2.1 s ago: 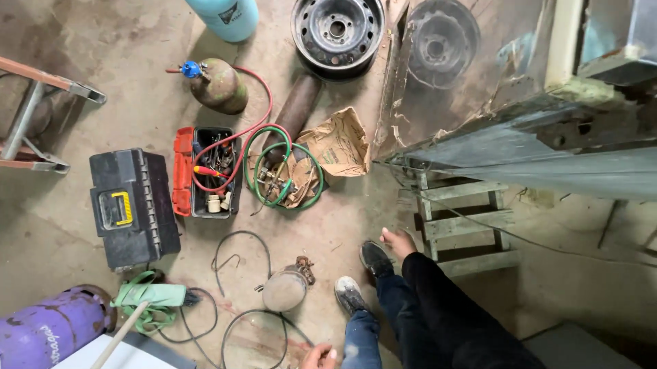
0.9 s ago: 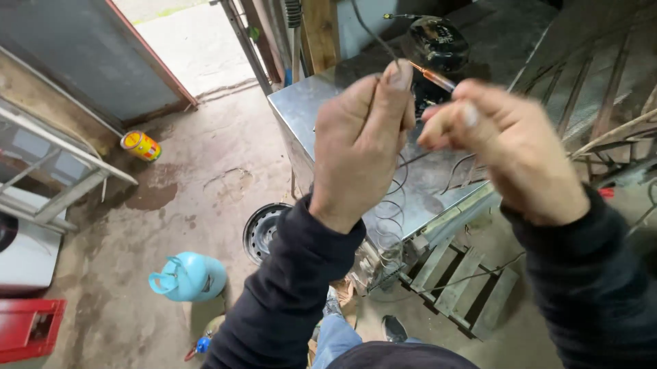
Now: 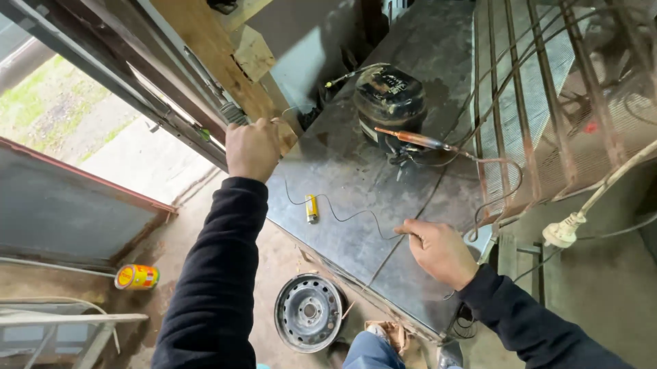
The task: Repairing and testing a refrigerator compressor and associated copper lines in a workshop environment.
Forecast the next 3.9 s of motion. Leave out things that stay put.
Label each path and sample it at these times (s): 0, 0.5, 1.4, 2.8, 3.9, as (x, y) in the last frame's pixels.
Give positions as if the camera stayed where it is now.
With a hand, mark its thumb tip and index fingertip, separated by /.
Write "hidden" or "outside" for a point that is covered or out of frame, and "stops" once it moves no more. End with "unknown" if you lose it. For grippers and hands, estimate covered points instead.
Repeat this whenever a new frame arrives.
thin coiled capillary tube: (334, 213) (344, 182) (393, 196) (393, 196) hidden
left hand: (278, 127)/(270, 144) (256, 77)/(248, 82) (313, 142)/(315, 131) (280, 268)/(277, 252) outside
right hand: (413, 236)/(401, 230) (383, 206)/(379, 201) (402, 230)/(410, 215) (371, 281)/(373, 257) outside

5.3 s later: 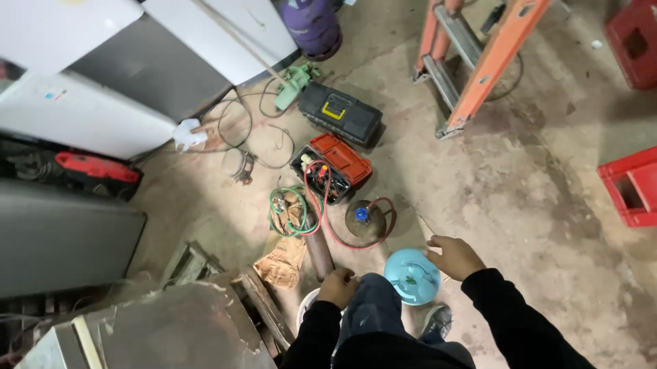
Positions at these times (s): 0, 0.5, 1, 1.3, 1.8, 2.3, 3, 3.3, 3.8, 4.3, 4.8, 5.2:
left hand: (358, 278)/(352, 273) (376, 243)/(367, 235) (387, 182)/(373, 181) (376, 180)/(361, 183) (348, 189)/(340, 193) (325, 180)/(322, 179) (340, 208)/(339, 209) (325, 183)/(322, 182) (326, 179)/(320, 178) (329, 173)/(326, 182) stops
right hand: (426, 253)/(432, 243) (386, 233)/(382, 214) (387, 164)/(379, 155) (363, 161)/(354, 157) (352, 159)/(348, 153) (336, 184)/(332, 182) (315, 171)/(310, 175) (321, 171)/(315, 174) (314, 157)/(313, 160) (323, 150)/(322, 152) (324, 150)/(323, 152) (324, 153)/(319, 156)

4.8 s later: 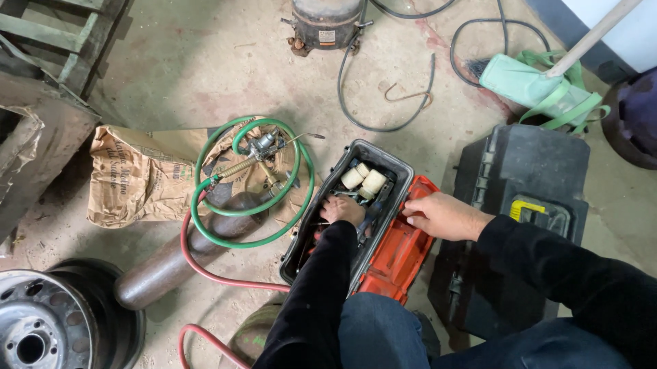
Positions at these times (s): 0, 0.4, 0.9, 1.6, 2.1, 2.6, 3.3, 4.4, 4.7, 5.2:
grey metal tube cutter: hidden hidden (334, 190) outside outside hidden hidden hidden hidden hidden
left hand: (362, 220)/(339, 203) (357, 212)/(342, 205) (333, 190)/(318, 193) outside unknown
right hand: (411, 222)/(405, 216) (403, 221)/(393, 207) (403, 203)/(397, 195) outside outside unknown

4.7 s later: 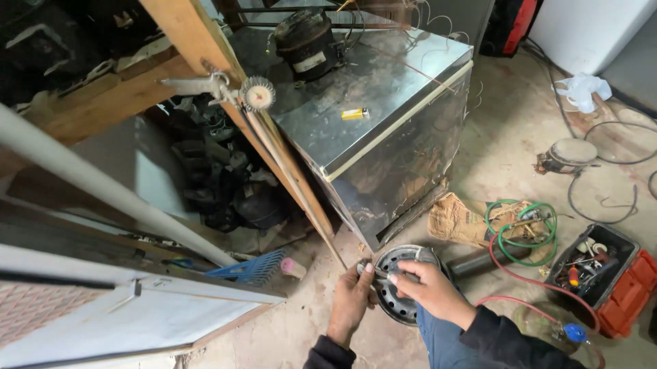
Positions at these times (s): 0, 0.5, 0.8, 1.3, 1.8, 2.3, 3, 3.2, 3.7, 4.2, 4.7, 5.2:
copper filter drier: (347, 3) (347, 3) (347, 3) (347, 3) (361, 6) hidden hidden hidden hidden (360, 22) (363, 15) (367, 18)
grey metal tube cutter: (385, 275) (369, 85) (367, 48) (353, 18) (357, 20) (360, 18) (372, 23) (375, 28) (377, 25) (358, 8) (362, 22) (365, 40)
left hand: (370, 268)/(378, 275) (354, 80)/(360, 88) (335, 68)/(337, 69) (331, 41)/(333, 45) outside outside outside outside outside (330, 19)/(339, 33) (339, 12)/(349, 21) (341, 21)/(349, 30)
right hand: (393, 280)/(391, 278) (375, 81)/(381, 82) (369, 47)/(373, 56) (353, 19)/(363, 26) (355, 23)/(363, 26) (356, 17)/(360, 13) (368, 23)/(373, 21) (370, 27)/(374, 27) (374, 26)/(380, 26) (359, 11)/(364, 14) (361, 15)/(364, 19) (382, 40)/(378, 55)

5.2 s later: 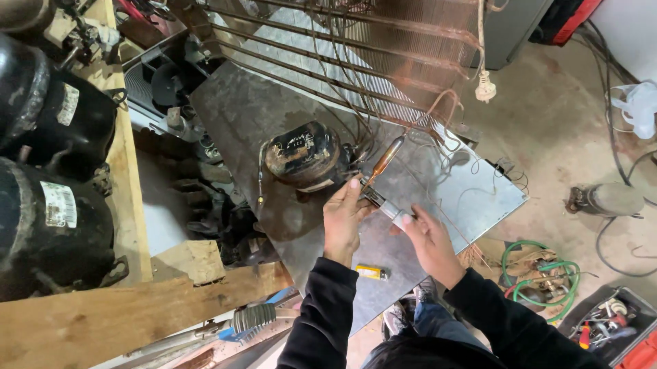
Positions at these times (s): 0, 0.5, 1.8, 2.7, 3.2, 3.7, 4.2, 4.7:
grey metal tube cutter: (384, 205) (390, 202) (390, 202) (398, 201) (396, 203) stops
right hand: (406, 219)/(400, 215) (423, 203)/(399, 222) (414, 206)/(407, 205) (435, 198)/(415, 214) (406, 222)/(419, 197) (402, 226)/(426, 192) (420, 203)/(404, 218) (406, 213)/(415, 204)

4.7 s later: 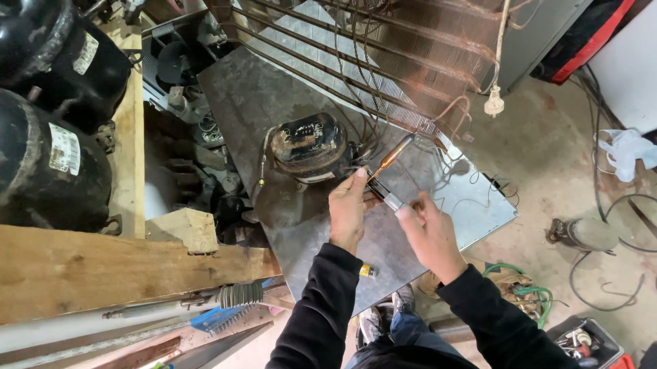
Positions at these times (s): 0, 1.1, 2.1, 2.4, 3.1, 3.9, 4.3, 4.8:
grey metal tube cutter: (389, 199) (371, 183) (392, 198) (352, 168) (386, 187) (372, 178) (384, 181) (394, 191)
left hand: (360, 171)/(370, 167) (360, 169)/(390, 198) (386, 208)/(370, 170) (375, 177)/(385, 195) (375, 204)/(367, 170) (364, 169)/(393, 193) (356, 172)/(384, 196) (382, 205)/(360, 169)
right hand: (402, 209)/(411, 203) (395, 206)/(399, 189) (396, 209)/(401, 222) (417, 203)/(423, 203) (386, 207)/(399, 185) (402, 197)/(408, 163) (389, 195)/(399, 181) (402, 212)/(398, 208)

